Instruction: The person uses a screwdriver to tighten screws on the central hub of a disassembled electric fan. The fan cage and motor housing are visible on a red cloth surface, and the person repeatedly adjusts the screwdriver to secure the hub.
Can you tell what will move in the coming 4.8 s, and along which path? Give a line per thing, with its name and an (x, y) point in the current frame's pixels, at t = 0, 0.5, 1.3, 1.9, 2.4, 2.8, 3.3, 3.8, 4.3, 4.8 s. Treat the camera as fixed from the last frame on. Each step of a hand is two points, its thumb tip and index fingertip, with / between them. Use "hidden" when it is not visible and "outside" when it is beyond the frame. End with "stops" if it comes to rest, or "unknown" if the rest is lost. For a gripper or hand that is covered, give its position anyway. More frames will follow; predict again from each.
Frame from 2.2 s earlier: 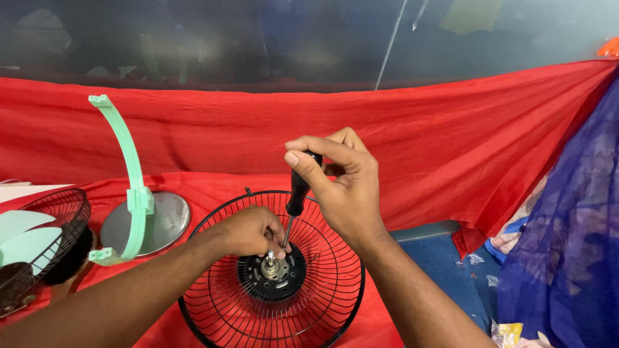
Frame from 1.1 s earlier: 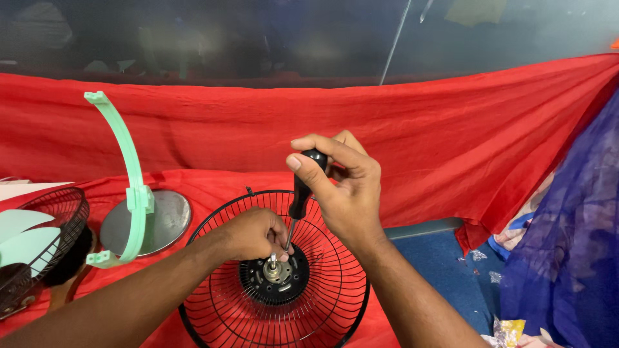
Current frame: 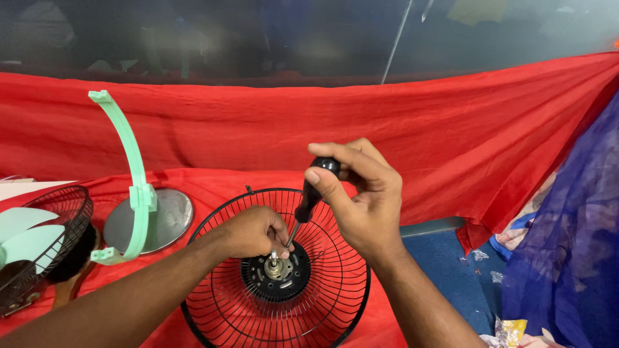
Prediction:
left hand: (285, 257)/(286, 249) (284, 253)/(282, 250) (286, 258)/(282, 252) (284, 265)/(286, 252) (278, 264)/(289, 234) (279, 258)/(290, 225) (269, 256)/(293, 228) (271, 258)/(283, 239) (273, 272)/(268, 246) (270, 274)/(274, 239)
right hand: (310, 174)/(314, 149) (317, 186)/(301, 167) (303, 169)/(304, 151) (303, 181)/(289, 162) (291, 167)/(295, 135) (301, 164)/(306, 137) (308, 170)/(311, 144) (300, 168)/(306, 139) stops

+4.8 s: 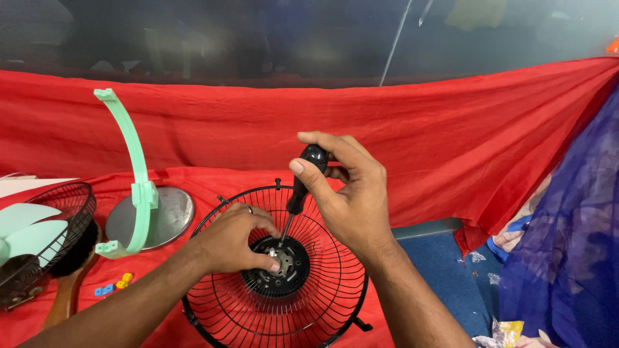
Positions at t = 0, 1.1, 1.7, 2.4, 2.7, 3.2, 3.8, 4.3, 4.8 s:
left hand: (268, 272)/(273, 237) (232, 230)/(227, 188) (229, 211)/(230, 191) (274, 257)/(276, 238) (274, 258)/(271, 242) (273, 259)/(271, 243) (272, 257)/(272, 240) (280, 264)/(277, 243) (280, 264)/(279, 243)
right hand: (295, 164)/(301, 136) (296, 167)/(300, 142) (294, 168)/(298, 141) (291, 167)/(301, 138) (286, 177)/(292, 144) (320, 169)/(314, 140) (310, 167)/(308, 145) (302, 158)/(307, 134) (291, 171)/(294, 136)

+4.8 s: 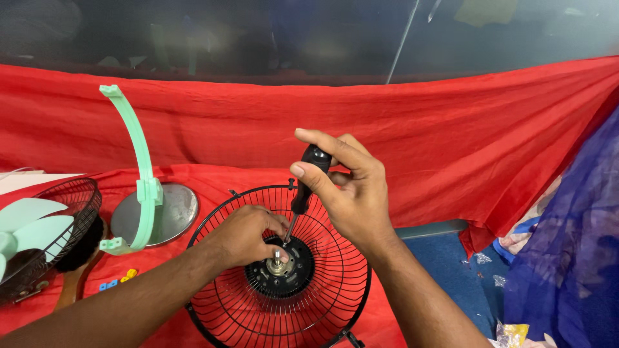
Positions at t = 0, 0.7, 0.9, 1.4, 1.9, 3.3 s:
black-handled screwdriver: (303, 195) (305, 194) (302, 195) (308, 195) (311, 193) (334, 219)
left hand: (283, 262)/(283, 240) (284, 262)/(281, 242) (284, 264)/(280, 244) (283, 263)/(282, 242) (283, 263)/(280, 243) (278, 270)/(268, 249)
right hand: (296, 169)/(299, 133) (297, 152)/(303, 130) (297, 159)/(294, 135) (308, 143)/(311, 138) (322, 153)/(323, 133) (347, 196)/(379, 172)

